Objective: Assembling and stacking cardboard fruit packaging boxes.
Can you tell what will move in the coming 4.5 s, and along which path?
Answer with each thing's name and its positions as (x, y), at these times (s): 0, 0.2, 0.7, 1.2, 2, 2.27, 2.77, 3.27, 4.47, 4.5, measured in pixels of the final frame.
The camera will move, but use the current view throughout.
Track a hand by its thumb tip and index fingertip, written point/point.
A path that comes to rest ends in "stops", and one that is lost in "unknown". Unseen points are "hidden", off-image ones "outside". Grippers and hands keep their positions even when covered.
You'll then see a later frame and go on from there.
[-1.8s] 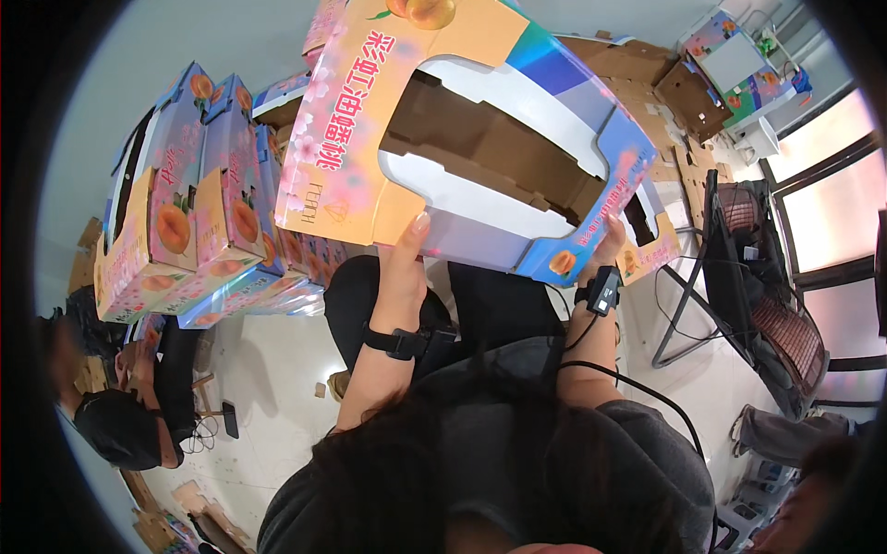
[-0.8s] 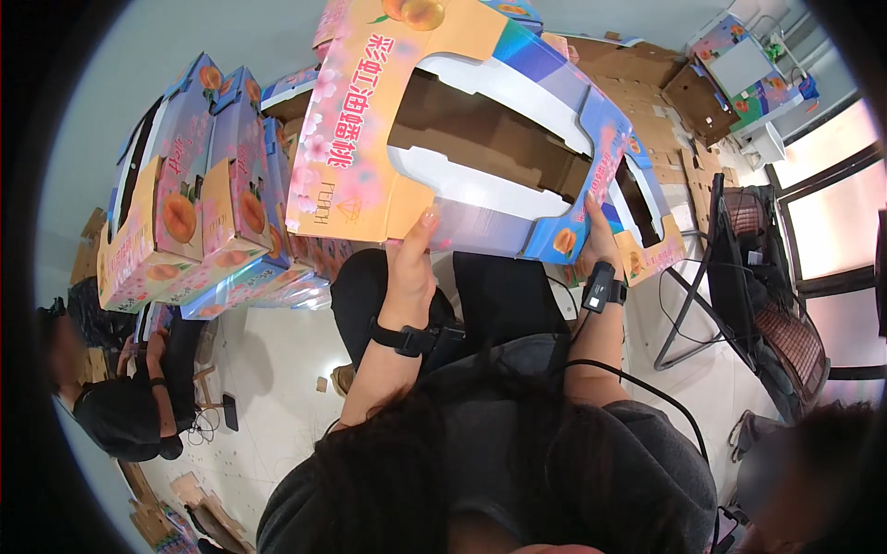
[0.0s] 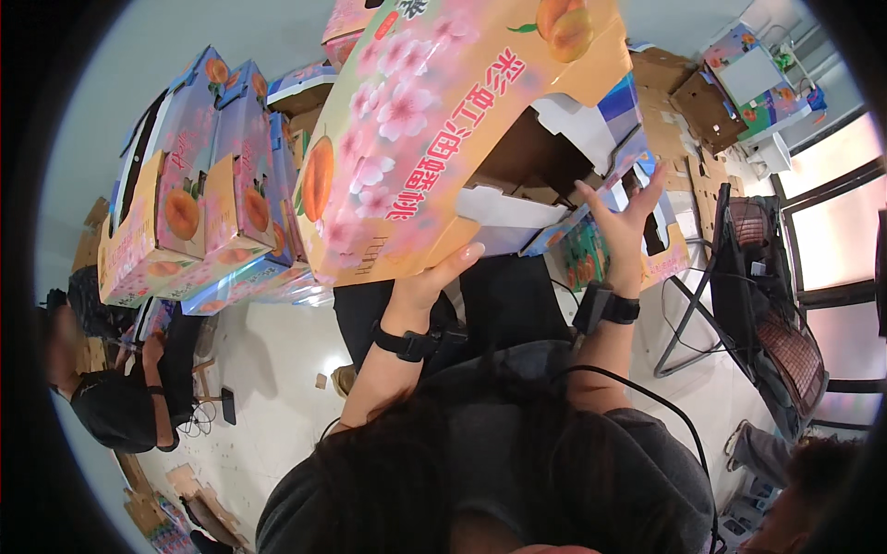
orange and blue peach box: (464, 138) (486, 147) (442, 124) (442, 125) (455, 133) (456, 128) (459, 131) (478, 150) (489, 118) (482, 117)
left hand: (475, 249)/(463, 222) (484, 270)/(474, 234) (429, 216)/(413, 195) (409, 218)/(399, 194) (457, 235)/(442, 212) (434, 221)/(421, 199) (431, 225)/(415, 202) (470, 255)/(454, 225) (375, 226)/(400, 181) (381, 229)/(401, 184)
right hand: (588, 186)/(662, 163) (601, 167)/(666, 142) (562, 168)/(590, 140) (559, 207)/(546, 200) (573, 216)/(555, 203) (580, 196)/(568, 181) (575, 193)/(559, 183) (595, 202)/(568, 186) (513, 217)/(491, 170) (506, 209)/(487, 170)

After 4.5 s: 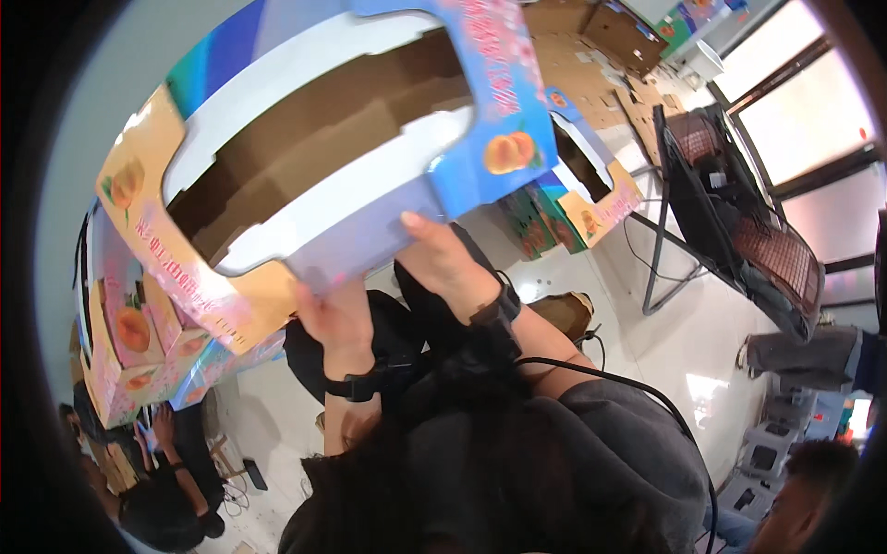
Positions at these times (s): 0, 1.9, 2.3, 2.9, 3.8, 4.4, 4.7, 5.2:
orange and blue peach box: (326, 150) (367, 131) (597, 94) (577, 150) (563, 143) stops
left hand: (290, 286)/(300, 232) (392, 262)/(358, 222) (430, 281)/(404, 231) (426, 279)/(424, 268) (362, 217)/(356, 201) (393, 398)/(386, 388) (525, 380)/(529, 361) (526, 383)/(508, 356)
right hand: (400, 224)/(377, 185) (552, 159)/(526, 143) (687, 195)/(668, 154) (671, 182)/(653, 170) (375, 213)/(381, 208) (370, 312)/(376, 307) stops

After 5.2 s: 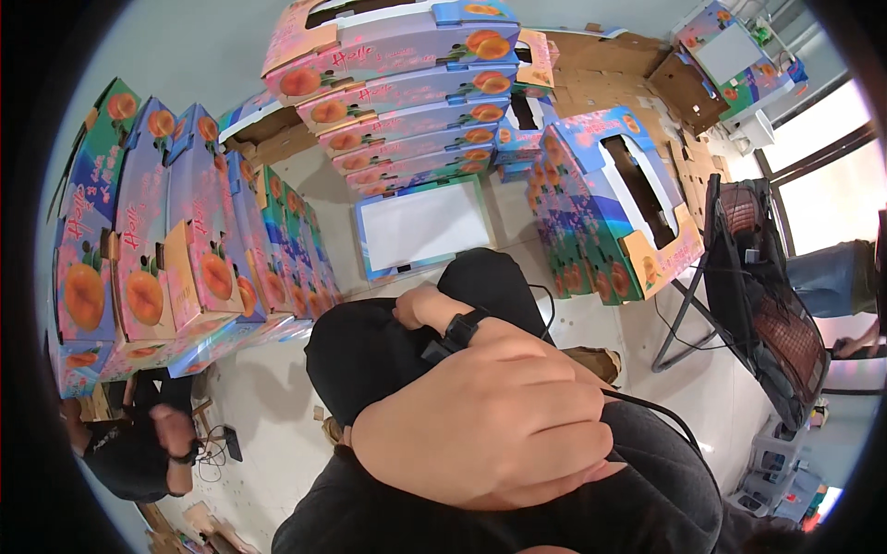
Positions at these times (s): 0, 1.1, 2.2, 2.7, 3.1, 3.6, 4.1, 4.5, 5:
left hand: (595, 458)/(592, 438) (496, 448)/(496, 445) (502, 451)/(502, 442) (518, 436)/(505, 423) (529, 437)/(501, 426) (533, 442)/(503, 427) (535, 445)/(509, 429) (535, 446)/(519, 426) (529, 450)/(539, 414)

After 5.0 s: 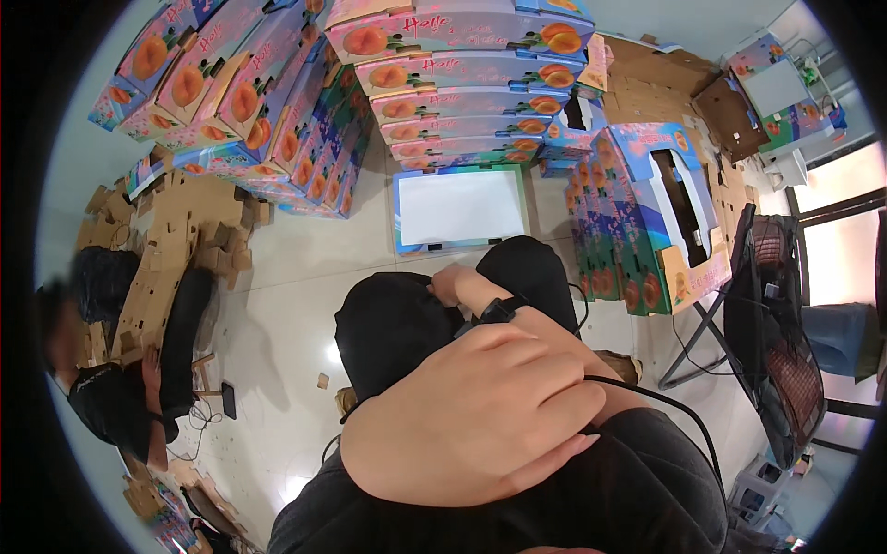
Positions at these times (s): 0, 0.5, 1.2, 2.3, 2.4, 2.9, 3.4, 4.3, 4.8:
left hand: (581, 440)/(600, 404) (567, 447)/(588, 409) (560, 446)/(592, 407) (496, 248)/(504, 229) (478, 210)/(472, 206) (542, 289)/(533, 264) (568, 350)/(563, 329) (565, 352)/(561, 330) (574, 379)/(607, 357)
right hand: (431, 292)/(442, 292) (430, 292)/(439, 290) (432, 295)/(434, 292) (469, 226)/(467, 218) (477, 210)/(479, 204) (569, 71)/(596, 42) (546, 60)/(549, 9) (503, 47)/outside (505, 33)/outside

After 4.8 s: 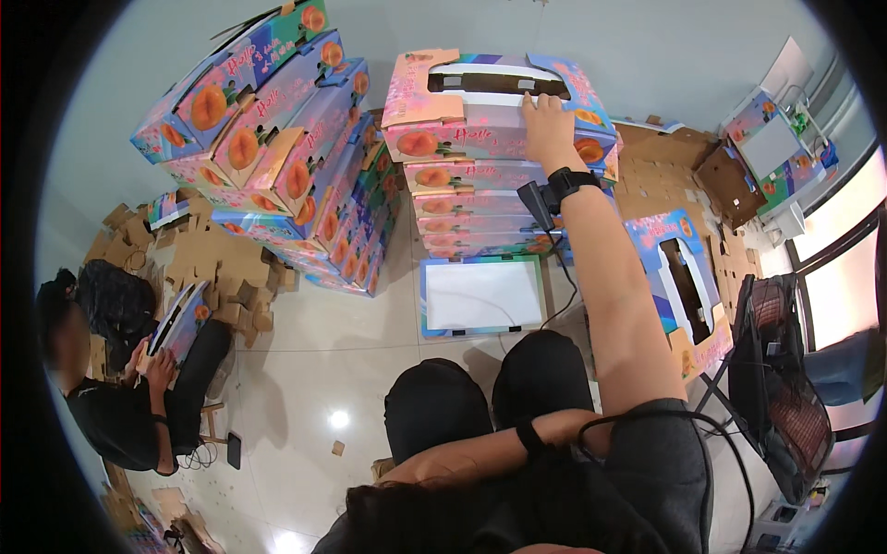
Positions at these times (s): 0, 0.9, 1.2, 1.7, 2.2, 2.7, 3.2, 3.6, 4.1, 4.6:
pink and blue peach box: (499, 102) (499, 102) (499, 102) (493, 105) (488, 102) (510, 96) (628, 205) (641, 282) (548, 261) (579, 271)
left hand: (592, 450)/(621, 429) (601, 472)/(626, 459) (605, 472)/(629, 462) (614, 461)/(635, 453) (639, 427)/(655, 418) (610, 384)/(617, 375) (489, 292)/(494, 276) (578, 296)/(490, 248) (467, 261)/(433, 227) (500, 282)/(481, 229)

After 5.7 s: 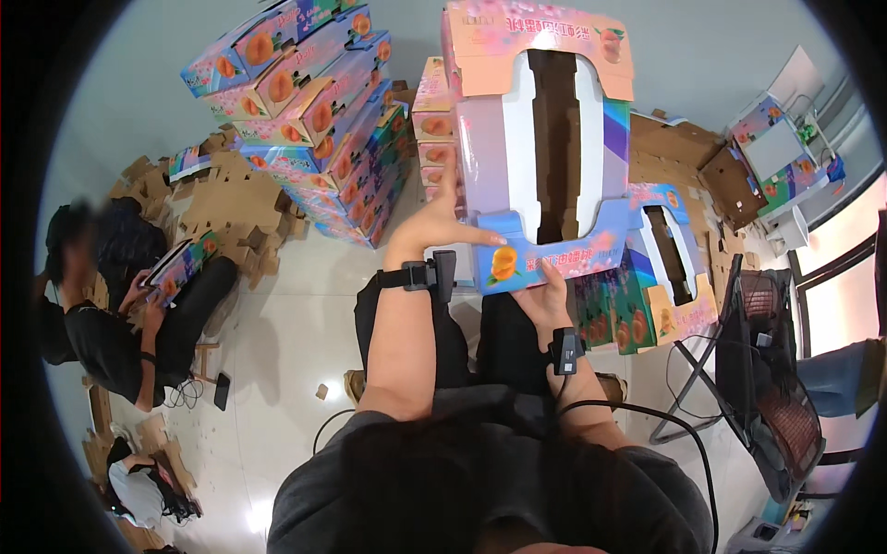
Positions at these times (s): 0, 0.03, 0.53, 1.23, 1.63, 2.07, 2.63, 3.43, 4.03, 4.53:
pink and blue peach box: (543, 145) (546, 146) (590, 133) (570, 218) (554, 224) (545, 215) (557, 210) (554, 187) (606, 179) (590, 181)
left hand: (501, 237)/(449, 149) (502, 238)/(451, 149) (366, 163)/(417, 130) (449, 252)/(455, 190) (449, 251)/(440, 165) (464, 255)/(460, 161) (460, 237)/(453, 164) (442, 195)/(430, 165) (433, 171)/(417, 126) (414, 185)/(423, 166)
right hand: (543, 260)/(524, 245) (543, 259)/(524, 244) (647, 269)/(639, 258) (673, 309)/(691, 277) (650, 290)/(684, 195) (602, 291)/(635, 183) (592, 254)/(634, 161) (647, 238)/(660, 223) (728, 249)/(724, 230) (725, 256)/(717, 235)

